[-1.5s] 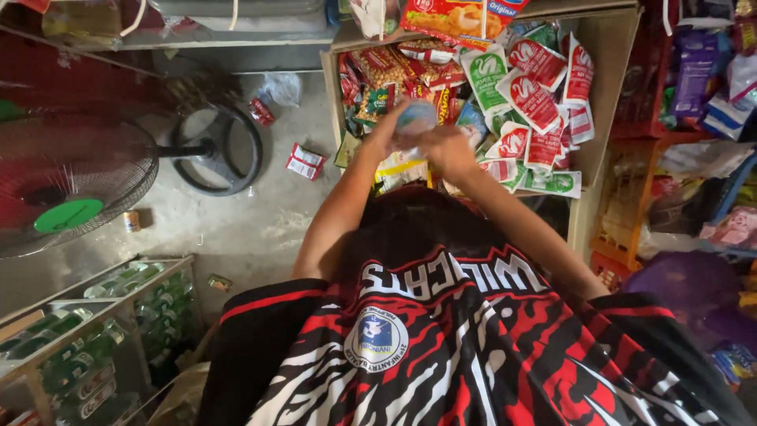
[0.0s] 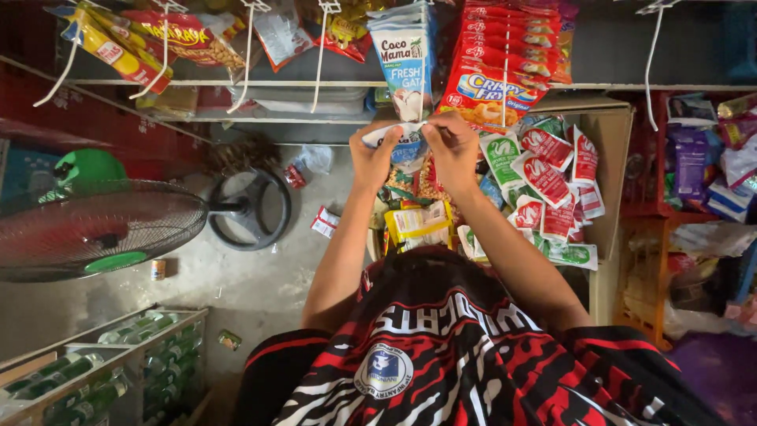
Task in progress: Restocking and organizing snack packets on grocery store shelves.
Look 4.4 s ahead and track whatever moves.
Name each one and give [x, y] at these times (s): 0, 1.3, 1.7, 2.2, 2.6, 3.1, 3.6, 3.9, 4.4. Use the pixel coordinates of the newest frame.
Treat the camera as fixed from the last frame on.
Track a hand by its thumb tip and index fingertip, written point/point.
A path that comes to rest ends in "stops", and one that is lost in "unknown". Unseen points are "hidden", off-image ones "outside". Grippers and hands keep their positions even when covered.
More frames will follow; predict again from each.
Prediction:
blue and white Coco Mama pouch: [405, 142] [401, 62] [393, 78] stops
blue and white Coco Mama pouch: [490, 189] [490, 189] [490, 189] [478, 187] [427, 192] [419, 167] [390, 148] [385, 150] [384, 152]
left hand: [400, 129]/[401, 127] [400, 68]/[391, 77] [425, 180]/[419, 177] [437, 204]/[434, 205] [425, 169]/[430, 167] [421, 155]/[420, 150] [396, 135]/[394, 132] [387, 133]/[388, 131] [389, 140]/[391, 141]
right hand: [426, 129]/[428, 125] [428, 91]/[429, 65] [448, 198]/[464, 176] [464, 212]/[464, 199] [436, 233]/[426, 223] [433, 153]/[434, 150] [412, 132]/[413, 126] [408, 134]/[410, 131] [413, 144]/[412, 131]

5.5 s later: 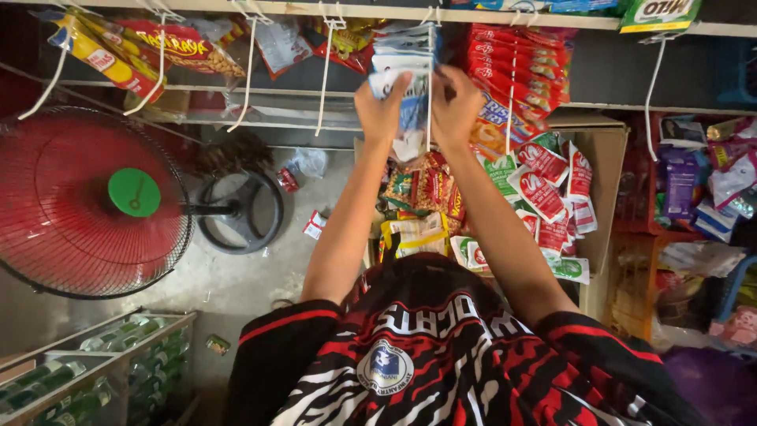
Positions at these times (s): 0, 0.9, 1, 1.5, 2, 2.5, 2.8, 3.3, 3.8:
blue and white Coco Mama pouch: [405, 103] hidden hidden hidden hidden [363, 111] stops
orange bread crumbs packet: [472, 182] [472, 182] [472, 182] [472, 182] [457, 169] [459, 169] [458, 175] [387, 209] [311, 219]
yellow Nagaraya packet: [415, 235] [410, 209] [409, 208] [407, 210] [406, 210] [409, 216] [405, 217] [395, 243] [395, 243]
left hand: [407, 76]/[404, 75] [416, 207]/[407, 204] [414, 209]/[406, 208] [406, 207]/[399, 207] [399, 208]/[395, 209] [404, 207]/[403, 206] [405, 211]/[405, 210] [372, 185]/[404, 197] [340, 202]/[343, 188]
right hand: [435, 76]/[439, 66] [448, 218]/[457, 204] [449, 214]/[453, 195] [451, 199]/[463, 186] [448, 196]/[465, 182] [456, 186]/[465, 183] [456, 192]/[460, 185] [426, 230]/[416, 221] [369, 195]/[381, 174]

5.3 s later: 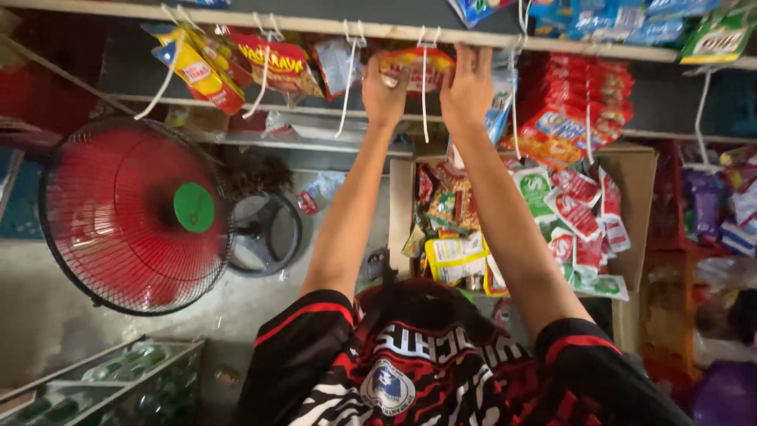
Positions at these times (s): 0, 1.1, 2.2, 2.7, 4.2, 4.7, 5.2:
yellow Nagaraya packet: [458, 257] [453, 250] [424, 235] [382, 216] [274, 143] [283, 144] [280, 83]
left hand: [407, 71]/[394, 58] [449, 256]/[442, 236] [402, 209]/[418, 212] [378, 203]/[379, 198] [237, 114]/[245, 117] [246, 112]/[253, 113] [259, 56]/[262, 63]
right hand: [448, 70]/[454, 51] [473, 241]/[485, 235] [443, 274]/[442, 271] [393, 196]/[397, 181] [278, 118]/[278, 118] [281, 116]/[280, 117] [291, 68]/[298, 66]

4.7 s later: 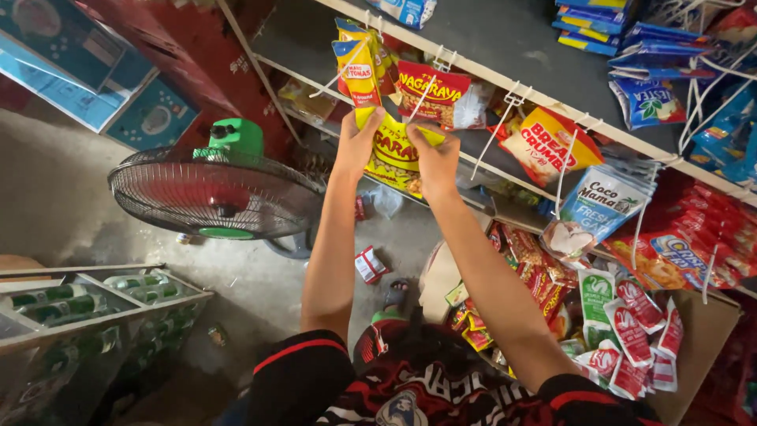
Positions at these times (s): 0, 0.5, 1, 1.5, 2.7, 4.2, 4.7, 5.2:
yellow Nagaraya packet: [397, 151] [418, 96] [424, 80] stops
red Nagaraya packet: [543, 296] [543, 296] [543, 296] [552, 267] [480, 261] [385, 134] [393, 142] [393, 144]
left hand: [381, 110]/[384, 113] [413, 66]/[409, 72] [434, 159]/[402, 138] [510, 277]/[505, 261] [438, 262]/[450, 245] [372, 100]/[375, 99] [384, 109]/[378, 103] [379, 111]/[371, 111]
right hand: [411, 127]/[408, 127] [435, 88]/[440, 88] [450, 174]/[452, 171] [525, 270]/[534, 271] [497, 287]/[529, 264] [400, 115]/[400, 111] [410, 125]/[411, 121] [408, 129]/[407, 127]

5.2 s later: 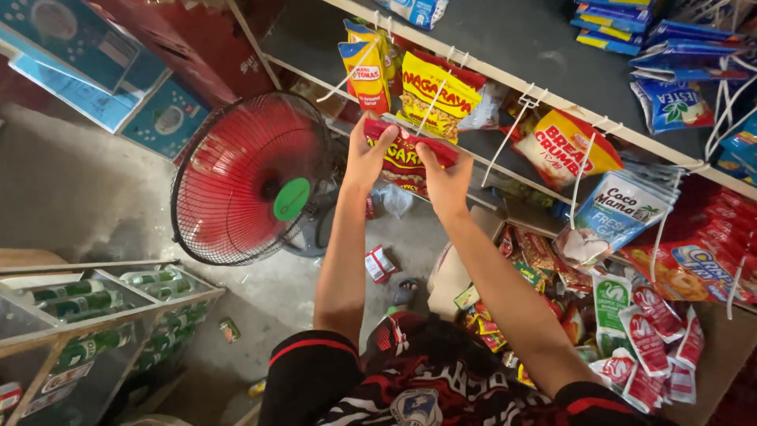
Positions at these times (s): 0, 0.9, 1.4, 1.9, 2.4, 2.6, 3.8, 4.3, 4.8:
red Nagaraya packet: [407, 157] [408, 157] [424, 129] [443, 87] stops
green Nagaraya packet: [531, 277] [531, 277] [531, 277] [531, 277] [550, 270] [555, 272] [519, 286] [432, 187] [411, 124]
left hand: [395, 128]/[387, 127] [394, 127]/[388, 124] [417, 104]/[409, 105] [451, 132]/[415, 108] [529, 282]/[526, 277] [530, 291]/[525, 268] [491, 249]/[489, 248] [417, 160]/[413, 160] [395, 90]/[395, 92]
right hand: [422, 145]/[420, 142] [416, 145]/[415, 144] [440, 124]/[445, 123] [461, 138]/[473, 133] [542, 294]/[553, 288] [535, 302]/[546, 294] [521, 311]/[535, 298] [437, 171]/[442, 175] [421, 103]/[425, 100]

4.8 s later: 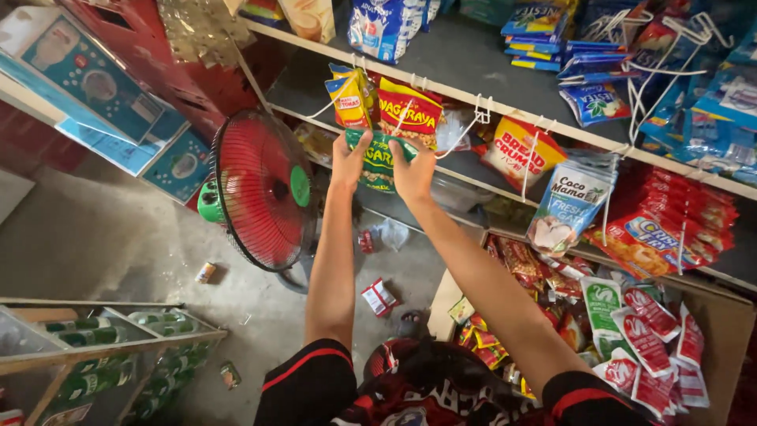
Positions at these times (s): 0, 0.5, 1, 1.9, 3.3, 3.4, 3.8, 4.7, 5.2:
green Nagaraya packet: [381, 160] [385, 162] [392, 167] [428, 129] [428, 129] [428, 129] [428, 129] [428, 129] hidden
red Nagaraya packet: hidden hidden hidden [520, 270] [460, 263] [438, 247] [391, 163] [410, 134] [429, 119]
left hand: [369, 133]/[370, 135] [370, 134]/[373, 138] [379, 133]/[380, 139] [492, 277]/[489, 267] [460, 251]/[456, 252] [434, 231]/[421, 228] [375, 133]/[385, 132] [406, 99]/[397, 99] [414, 131]/[392, 120]
right hand: [391, 142]/[395, 139] [398, 142]/[399, 144] [403, 138]/[408, 142] [505, 272]/[511, 268] [473, 253]/[481, 247] [448, 237]/[454, 235] [396, 145]/[396, 144] [423, 113]/[431, 122] [442, 126]/[459, 126]

